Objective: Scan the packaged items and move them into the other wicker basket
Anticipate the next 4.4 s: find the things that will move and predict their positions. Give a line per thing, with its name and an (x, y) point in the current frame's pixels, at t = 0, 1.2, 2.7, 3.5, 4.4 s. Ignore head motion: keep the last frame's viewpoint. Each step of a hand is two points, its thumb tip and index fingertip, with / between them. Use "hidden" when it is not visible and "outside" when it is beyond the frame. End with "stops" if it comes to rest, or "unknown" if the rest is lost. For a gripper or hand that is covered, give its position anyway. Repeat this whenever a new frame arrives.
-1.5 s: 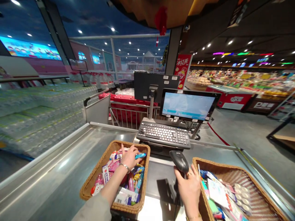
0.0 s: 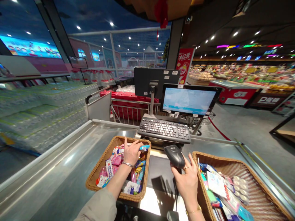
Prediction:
black handheld barcode scanner: (175, 157) (165, 162) (181, 160) (230, 177) (268, 199)
small blue candy case: (144, 147) (151, 148) (160, 145) (188, 153) (220, 199)
left hand: (139, 149)/(145, 146) (149, 148)/(150, 146) (156, 146)/(159, 142) (184, 152)/(187, 150) (211, 176)/(216, 159)
right hand: (173, 165)/(175, 159) (169, 173)/(167, 170) (182, 170)/(182, 164) (223, 183)/(236, 180) (255, 201)/(266, 205)

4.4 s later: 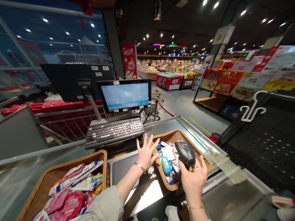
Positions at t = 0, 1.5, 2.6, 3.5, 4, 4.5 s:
black handheld barcode scanner: (185, 153) (112, 165) (111, 166) (119, 160) (123, 157) (130, 155)
flat pink packet: (57, 201) (57, 201) (57, 201) (65, 199) (67, 192) (89, 169)
left hand: (160, 155)/(159, 140) (74, 201)/(70, 189) (73, 203)/(76, 201) (73, 205)/(72, 186) (74, 203)/(71, 186) (98, 173)/(94, 159)
right hand: (180, 159)/(186, 157) (111, 175)/(114, 168) (109, 176)/(113, 168) (118, 169)/(120, 163) (124, 165)/(125, 157) (130, 164)/(132, 155)

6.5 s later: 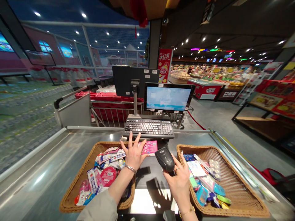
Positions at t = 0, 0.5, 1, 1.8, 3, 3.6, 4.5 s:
black handheld barcode scanner: (165, 159) (165, 160) (171, 159) (209, 167) (238, 183) (185, 158) (147, 154)
flat pink packet: (149, 147) (149, 147) (153, 146) hidden (201, 167) stops
right hand: (167, 169)/(166, 166) (166, 170)/(165, 165) (172, 169)/(172, 165) (205, 174)/(210, 171) (232, 187)/(236, 189) (182, 165)/(185, 164) (147, 162)/(148, 161)

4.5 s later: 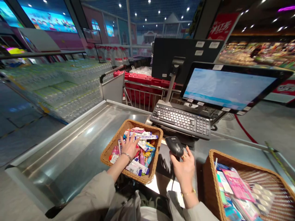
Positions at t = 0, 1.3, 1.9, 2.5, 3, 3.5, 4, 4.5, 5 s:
black handheld barcode scanner: (175, 146) (172, 145) (172, 144) (176, 146) (180, 147) (192, 151) (196, 154) (193, 155) (189, 154)
long white and blue candy stick pack: hidden (134, 151) (136, 149) (137, 148) (137, 147) (155, 139) (168, 137) (177, 135) (176, 134)
left hand: (140, 148)/(140, 139) (121, 151)/(129, 151) (133, 155)/(132, 152) (132, 153)/(133, 150) (130, 152)/(132, 150) (147, 143)/(150, 139) (159, 138)/(162, 136) (167, 137)/(169, 134) (167, 137)/(169, 133)
right hand: (173, 154)/(174, 153) (170, 152)/(172, 150) (170, 151)/(171, 150) (174, 153)/(175, 152) (177, 155)/(178, 153) (189, 159)/(191, 156) (194, 163)/(198, 158) (192, 165)/(194, 158) (188, 163)/(189, 157)

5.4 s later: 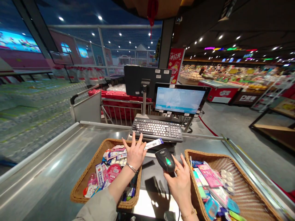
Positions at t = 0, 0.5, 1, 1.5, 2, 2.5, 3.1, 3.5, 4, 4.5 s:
black handheld barcode scanner: (165, 160) (169, 160) (176, 159) (186, 161) (199, 165) (216, 174) (246, 193) (259, 201) (213, 170) (180, 158)
long white and blue candy stick pack: (153, 144) (154, 144) (156, 143) (162, 143) (170, 145) (181, 149) (192, 160) (204, 181) stops
left hand: (146, 148)/(147, 144) (147, 148)/(148, 144) (150, 148)/(151, 144) (156, 148)/(157, 144) (166, 149)/(166, 145) (178, 152)/(179, 149) (191, 160)/(192, 158) (208, 167)/(213, 156) (181, 159)/(183, 149) (151, 157)/(152, 147)
right hand: (166, 170)/(166, 164) (169, 169)/(170, 163) (175, 169)/(178, 161) (184, 170)/(186, 164) (196, 173)/(199, 169) (211, 180)/(216, 177) (238, 196)/(241, 201) (250, 203)/(250, 212) (208, 175)/(213, 175) (175, 165)/(178, 162)

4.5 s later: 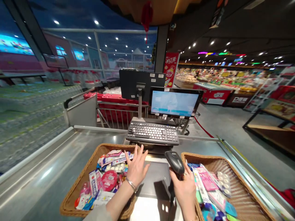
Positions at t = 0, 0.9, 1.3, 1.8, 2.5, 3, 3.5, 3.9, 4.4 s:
black handheld barcode scanner: (175, 162) (149, 162) (150, 160) (149, 160) (149, 161) (150, 161) (155, 163) (157, 164) (157, 164)
long white and blue candy stick pack: (121, 160) (121, 160) (121, 160) (121, 160) (124, 160) (124, 156) (141, 149) (145, 149) (145, 149)
left hand: (147, 162)/(148, 151) (112, 169)/(112, 159) (110, 163)/(109, 157) (111, 162)/(111, 159) (113, 165)/(112, 163) (117, 163)/(116, 161) (132, 155)/(131, 153) (136, 154)/(135, 152) (136, 153)/(135, 152)
right hand: (171, 169)/(174, 167) (146, 170)/(149, 167) (147, 168)/(149, 166) (146, 167)/(149, 165) (146, 168)/(149, 166) (149, 169)/(151, 165) (155, 173)/(155, 169) (158, 174)/(158, 170) (158, 175)/(158, 170)

